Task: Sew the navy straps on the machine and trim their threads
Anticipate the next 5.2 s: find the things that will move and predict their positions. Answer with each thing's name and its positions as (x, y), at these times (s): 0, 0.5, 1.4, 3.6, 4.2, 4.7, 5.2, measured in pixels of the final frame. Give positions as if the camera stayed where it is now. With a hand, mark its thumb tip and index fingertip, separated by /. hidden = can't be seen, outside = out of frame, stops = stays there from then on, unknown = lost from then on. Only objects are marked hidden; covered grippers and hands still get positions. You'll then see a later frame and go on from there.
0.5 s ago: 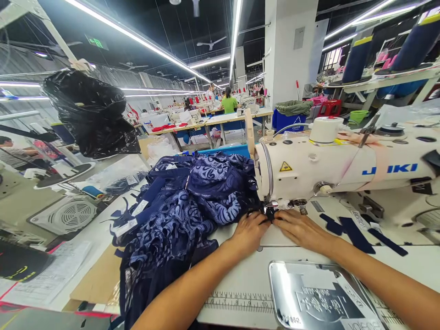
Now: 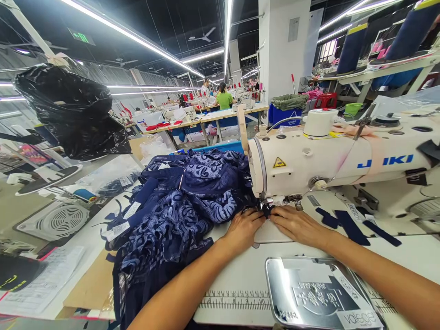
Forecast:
navy garment strap: (266, 210) (265, 209) (266, 211) (235, 217) (239, 242) (243, 234) (244, 230)
small thread snips: (292, 198) (292, 198) (292, 198) hidden (309, 204) (245, 237) (252, 242)
left hand: (257, 228)/(267, 221) (253, 220)/(265, 216) (249, 214)/(260, 207) (229, 224)/(229, 222) (240, 249)/(236, 247) (239, 246)/(240, 254) (236, 243)/(242, 245)
right hand: (276, 222)/(269, 222) (276, 219)/(267, 214) (277, 210)/(272, 210) unknown

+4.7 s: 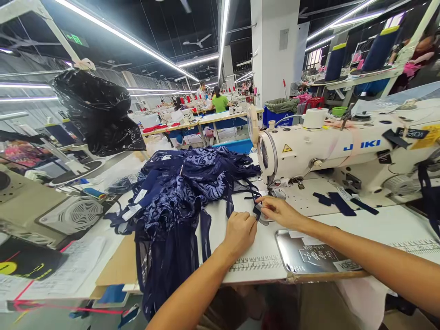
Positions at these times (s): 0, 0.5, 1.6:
left hand: (253, 221)/(254, 229) (251, 218)/(256, 220) (252, 211)/(253, 216)

